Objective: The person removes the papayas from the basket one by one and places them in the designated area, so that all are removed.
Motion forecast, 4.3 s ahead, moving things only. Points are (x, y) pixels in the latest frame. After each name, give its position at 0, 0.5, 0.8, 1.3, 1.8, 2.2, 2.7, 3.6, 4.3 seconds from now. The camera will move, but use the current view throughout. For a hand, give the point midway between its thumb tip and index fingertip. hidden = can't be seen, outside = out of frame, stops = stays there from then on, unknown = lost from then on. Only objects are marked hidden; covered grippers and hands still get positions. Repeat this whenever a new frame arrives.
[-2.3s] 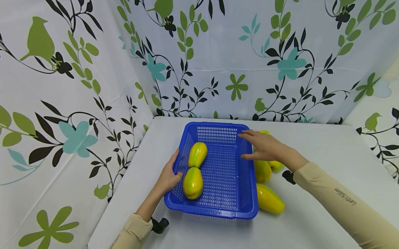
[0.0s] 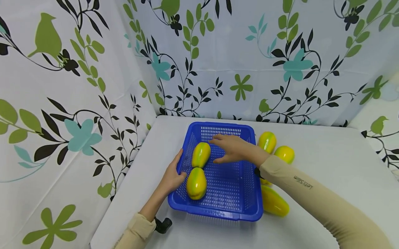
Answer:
right hand: (208, 152) (201, 153) (197, 154) (195, 155) (195, 155) (194, 152) (194, 152) (196, 155) (199, 152)

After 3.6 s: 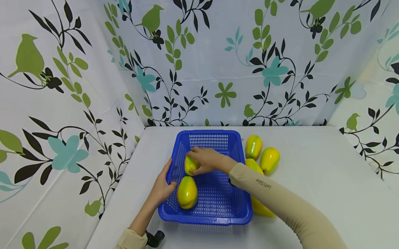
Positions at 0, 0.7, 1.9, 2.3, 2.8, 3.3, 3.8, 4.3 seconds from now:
yellow-green papaya: (191, 165) (195, 160) (208, 154) (214, 151) (229, 147) (249, 148) (267, 157) (279, 160)
right hand: (185, 164) (188, 160) (203, 155) (209, 152) (223, 147) (244, 148) (262, 154) (273, 159)

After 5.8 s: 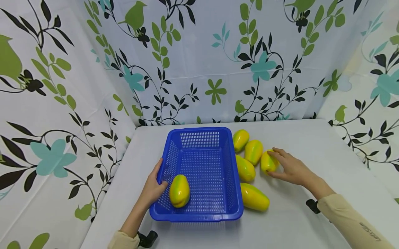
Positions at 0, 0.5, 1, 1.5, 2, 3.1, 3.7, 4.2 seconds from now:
right hand: (264, 162) (261, 162) (261, 161) (255, 159) (246, 154) (203, 159) (189, 164) (183, 163)

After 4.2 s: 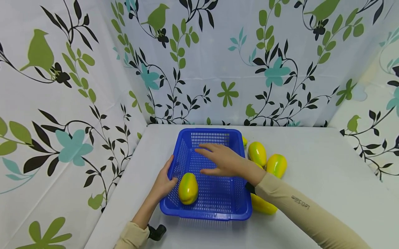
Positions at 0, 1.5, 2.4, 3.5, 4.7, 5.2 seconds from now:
yellow-green papaya: (188, 188) (187, 191) (188, 191) (194, 181) (221, 171) (240, 171)
right hand: (194, 161) (176, 186) (179, 190) (184, 180) (211, 169) (229, 169)

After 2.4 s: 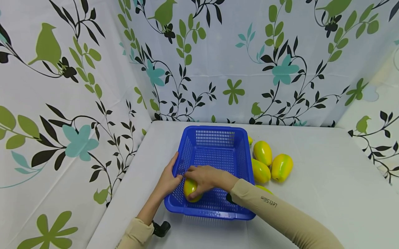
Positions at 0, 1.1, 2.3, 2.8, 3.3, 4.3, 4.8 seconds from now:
yellow-green papaya: (192, 189) (199, 179) (227, 170) (246, 170) (260, 171) (283, 184) (286, 189)
right hand: (183, 187) (189, 177) (217, 168) (235, 168) (249, 168) (272, 180) (275, 184)

